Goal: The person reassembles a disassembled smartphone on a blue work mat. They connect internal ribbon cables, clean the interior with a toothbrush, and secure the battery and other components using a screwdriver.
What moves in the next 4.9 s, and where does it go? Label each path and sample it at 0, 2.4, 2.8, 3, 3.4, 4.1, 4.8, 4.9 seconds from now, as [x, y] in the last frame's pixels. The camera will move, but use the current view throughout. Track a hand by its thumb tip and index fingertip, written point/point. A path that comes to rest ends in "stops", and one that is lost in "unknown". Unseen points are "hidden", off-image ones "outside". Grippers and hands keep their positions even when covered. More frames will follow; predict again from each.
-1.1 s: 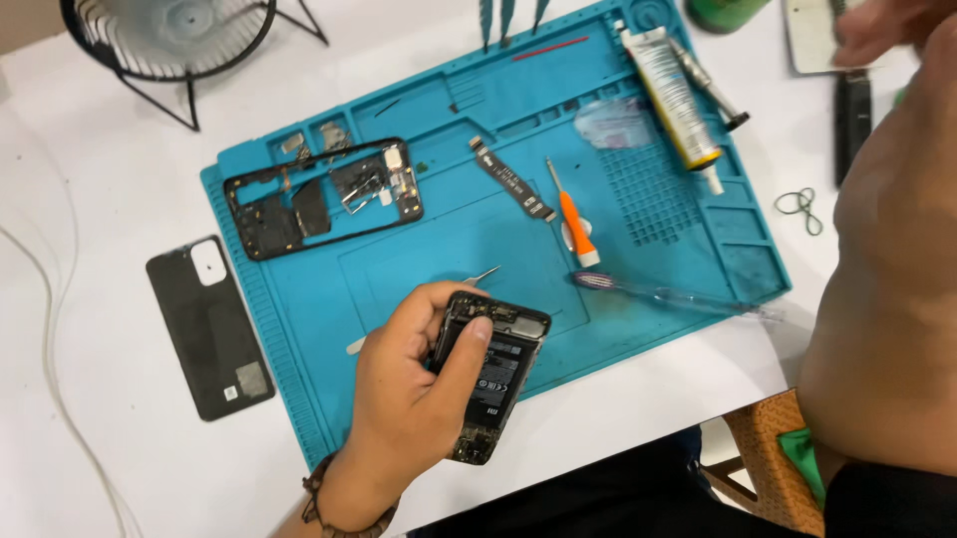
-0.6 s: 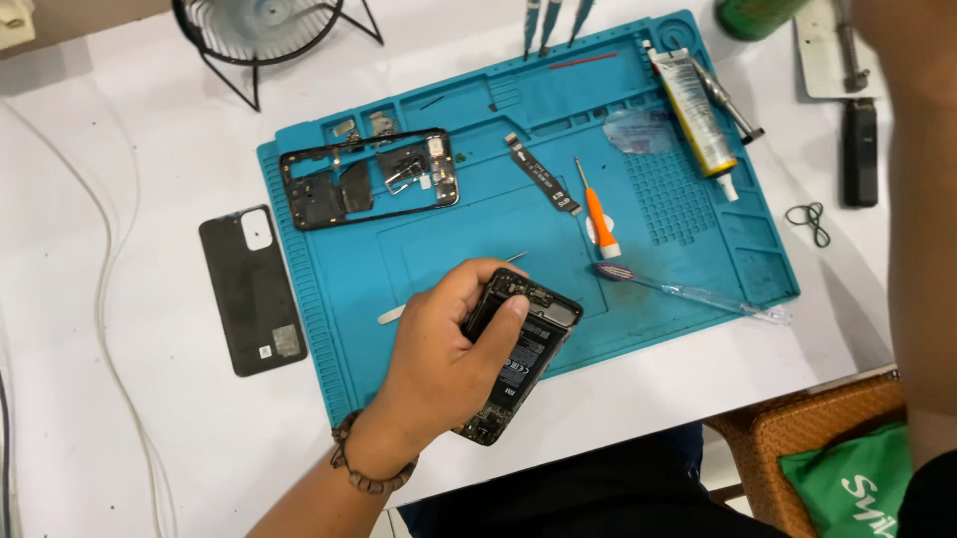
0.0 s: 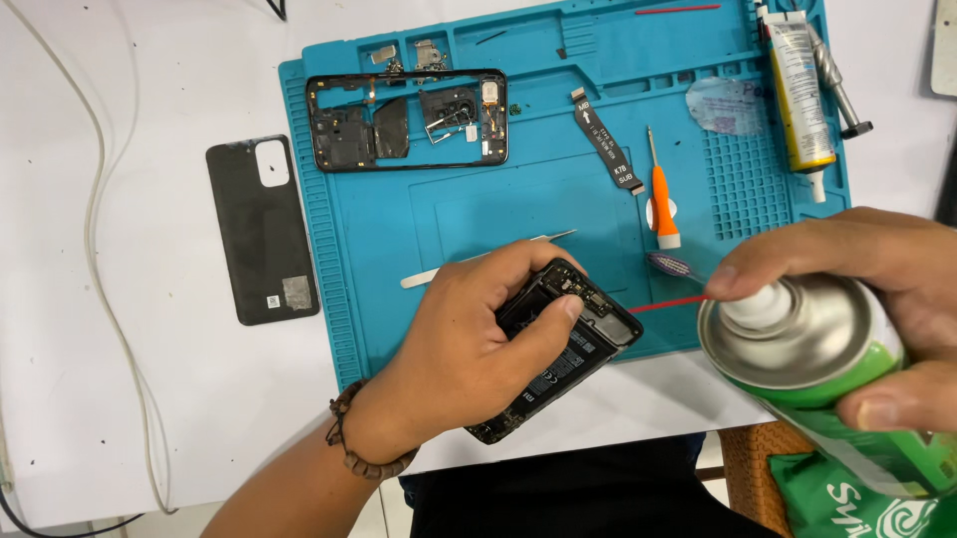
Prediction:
opened smartphone body with battery: [550, 353] [564, 357] [561, 345] [564, 346] [568, 364] stops
clear toothbrush with purple bristles: [688, 272] [688, 272] [688, 272] [733, 288] [691, 305] [691, 317] stops
left hand: [571, 302]/[580, 304] [592, 300]/[584, 309] [587, 294]/[577, 306] [589, 298]/[579, 310] [596, 318]/[593, 320] [594, 325]/[598, 322] stops

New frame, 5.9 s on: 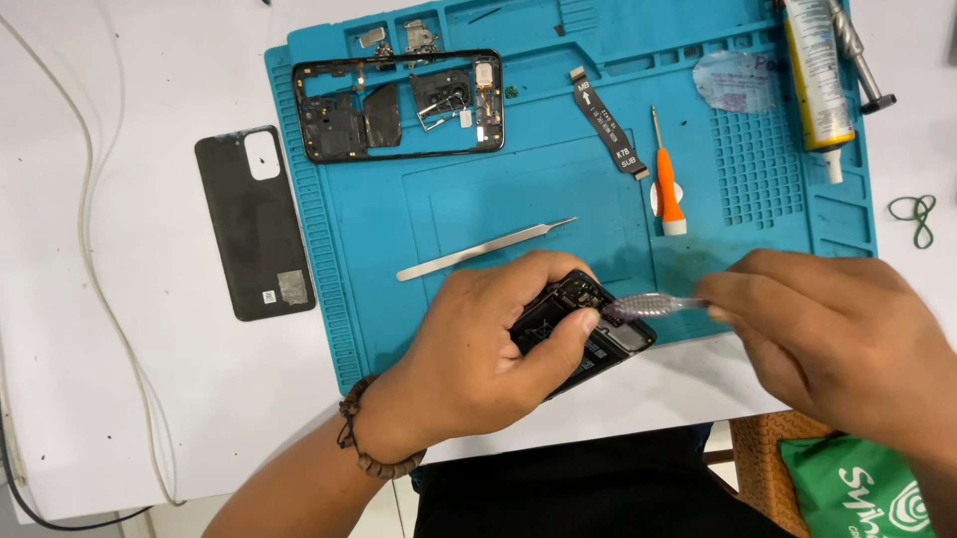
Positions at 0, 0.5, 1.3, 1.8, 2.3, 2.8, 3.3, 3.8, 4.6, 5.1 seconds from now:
opened smartphone body with battery: [576, 341] [556, 298] [552, 294] [552, 288] [558, 292] [545, 314] [524, 338] [542, 349] [544, 351] [523, 310]
clear toothbrush with purple bristles: [700, 303] [679, 299] [648, 320] [654, 318] [652, 306] [750, 221] [741, 208] stops
left hand: [587, 313]/[589, 305] [563, 297]/[553, 261] [562, 312]/[548, 278] [564, 304]/[550, 270] [563, 292]/[553, 253] [573, 264]/[589, 223] [546, 255]/[558, 277] [564, 277]/[559, 308] [556, 290]/[576, 252] [389, 247]/[483, 199]
right hand: [728, 305]/[706, 292] [694, 329]/[684, 300] [656, 355]/[650, 352] [665, 354]/[660, 343] [662, 341]/[664, 321] [755, 206]/[797, 157] [612, 299]/[593, 280] [607, 296]/[594, 296] [600, 286]/[587, 296] [641, 241]/[617, 252]

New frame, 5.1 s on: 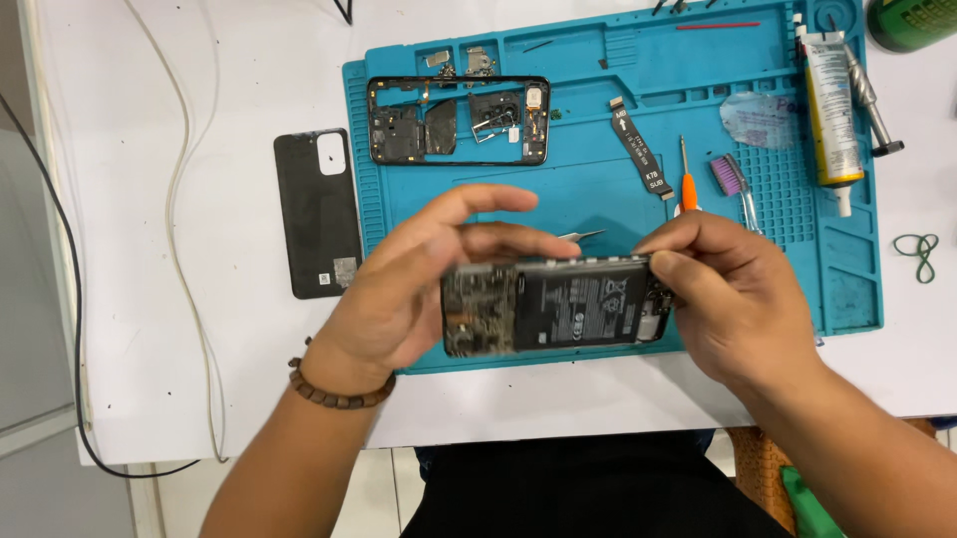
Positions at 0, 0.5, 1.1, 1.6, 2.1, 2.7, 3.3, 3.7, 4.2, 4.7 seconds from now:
opened smartphone body with battery: [556, 306] [502, 247] [551, 269] [546, 264] [537, 263] [503, 225] [508, 227] [511, 233] [510, 238] [506, 240]
black ribbon cable: [640, 149] [640, 149] [640, 149] [640, 149] [640, 149] [626, 139] [638, 221] [570, 267] [562, 274] [549, 276]
left hand: [462, 241]/[532, 209] [514, 249]/[516, 215] [555, 268]/[562, 201] [550, 263]/[558, 202] [538, 262]/[542, 197] [499, 236]/[497, 179] [513, 242]/[491, 182] [513, 250]/[499, 211] [515, 249]/[497, 221] [511, 243]/[496, 227]
right hand: [661, 256]/[639, 264] [609, 321]/[606, 304] [602, 354]/[601, 339] [589, 344]/[595, 351] [583, 346]/[582, 346] [630, 143]/[647, 126] [645, 205]/[652, 182] [580, 258]/[581, 252] [569, 262]/[573, 260] [558, 267]/[560, 262]

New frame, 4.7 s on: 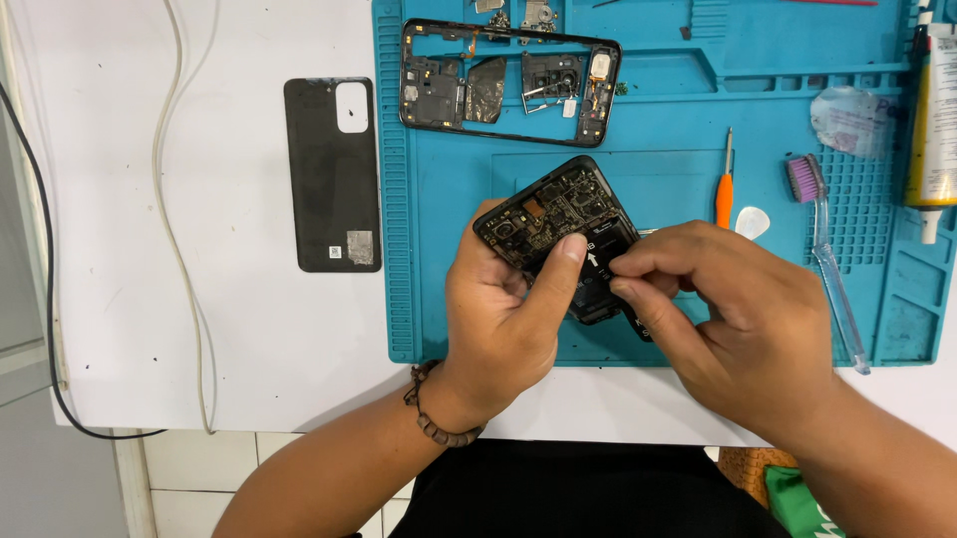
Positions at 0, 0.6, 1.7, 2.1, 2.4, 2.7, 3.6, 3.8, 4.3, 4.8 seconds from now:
opened smartphone body with battery: [565, 239] [552, 244] [621, 246] [634, 244] [638, 246] [641, 246] [637, 255] [630, 255] [568, 193] [589, 217]
black ribbon cable: [607, 284] [595, 287] [648, 235] [658, 249] [665, 254] [669, 255] [667, 254] [660, 243] [594, 221] [609, 240]
left hand: [573, 244]/[553, 221] [555, 234]/[540, 207] [563, 242]/[555, 209] [588, 258]/[572, 224] [592, 261]/[576, 227] [594, 266]/[579, 232] [599, 265]/[572, 217] [569, 247]/[543, 177] [567, 230]/[537, 151] [573, 243]/[559, 165]
right hand: [619, 276]/[624, 270] [625, 311]/[627, 279] [744, 223]/[717, 192] [765, 240]/[751, 204] [757, 233]/[752, 209] [761, 226]/[749, 217] [754, 225]/[739, 234] [754, 227]/[754, 240] [659, 335]/[657, 302] [644, 444]/[692, 382]

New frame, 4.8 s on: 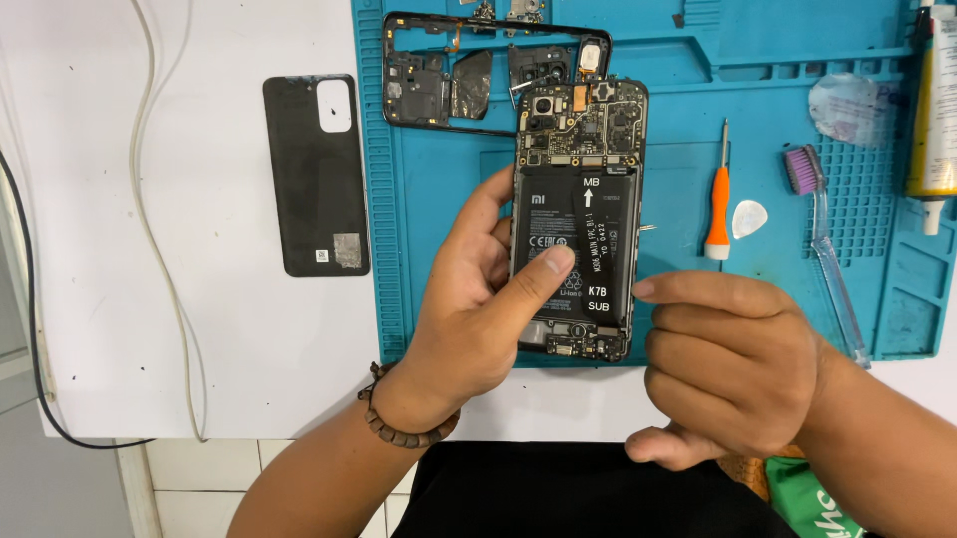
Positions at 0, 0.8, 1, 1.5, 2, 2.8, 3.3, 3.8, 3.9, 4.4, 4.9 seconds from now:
opened smartphone body with battery: [579, 221] [606, 251] [604, 251] [616, 253] [623, 253] [465, 181] [508, 200] [535, 210] [534, 220] [547, 252] [550, 258]
black ribbon cable: [600, 247] [610, 282] [612, 281] [619, 287] [635, 290] [516, 225] [547, 230] [592, 240] [587, 245] [575, 257] [581, 260]
silver tweezers: hidden hidden hidden hidden [477, 251] [616, 238] [761, 29] stops
left hand: [562, 250]/[548, 167] [573, 280]/[580, 187] [576, 282]/[580, 185] [583, 284]/[583, 187] [603, 299]/[593, 196] [473, 213]/[445, 165] [503, 222]/[479, 184] [556, 283]/[515, 193] [527, 292]/[480, 213] [432, 153]/[357, 13] [433, 132]/outside
right hand: [637, 458]/[687, 391] [631, 391]/[695, 322] [636, 387]/[695, 316] [682, 373]/[722, 309] [700, 211]/[688, 214] [646, 239]/[625, 217] [802, 73]/[832, 39] [555, 305]/[621, 184] [565, 308]/[612, 195] [592, 322]/[581, 215] [591, 325]/[583, 224]

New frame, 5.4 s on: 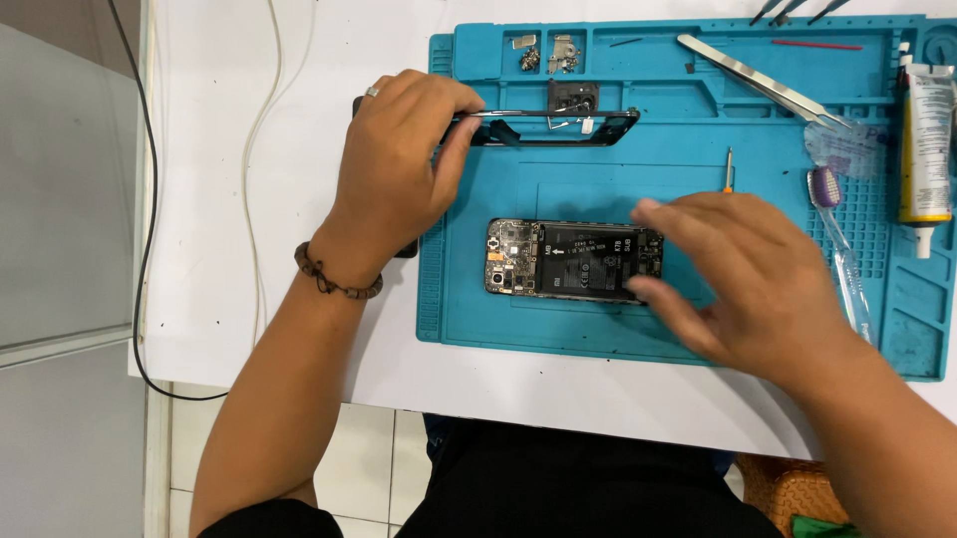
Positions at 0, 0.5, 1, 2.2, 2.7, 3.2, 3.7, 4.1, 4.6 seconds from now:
black phone midframe: [543, 127] [610, 258] [579, 261] [551, 259] [551, 261] [549, 261] [551, 256] [573, 257] [572, 258]
left hand: [471, 115]/[477, 114] [517, 268]/[518, 276] [529, 298]/[521, 245] [518, 301]/[511, 240] [514, 302]/[509, 238] [514, 301]/[508, 239] [516, 299]/[509, 239] [513, 294]/[508, 242] [497, 293]/[498, 258]
right hand: [636, 281]/[647, 208] [665, 305]/[645, 204] [624, 315]/[628, 230] [561, 305]/[535, 274] [563, 294]/[528, 275] [566, 294]/[530, 274] [572, 304]/[545, 268] [638, 311]/[644, 236] [639, 310]/[640, 246]

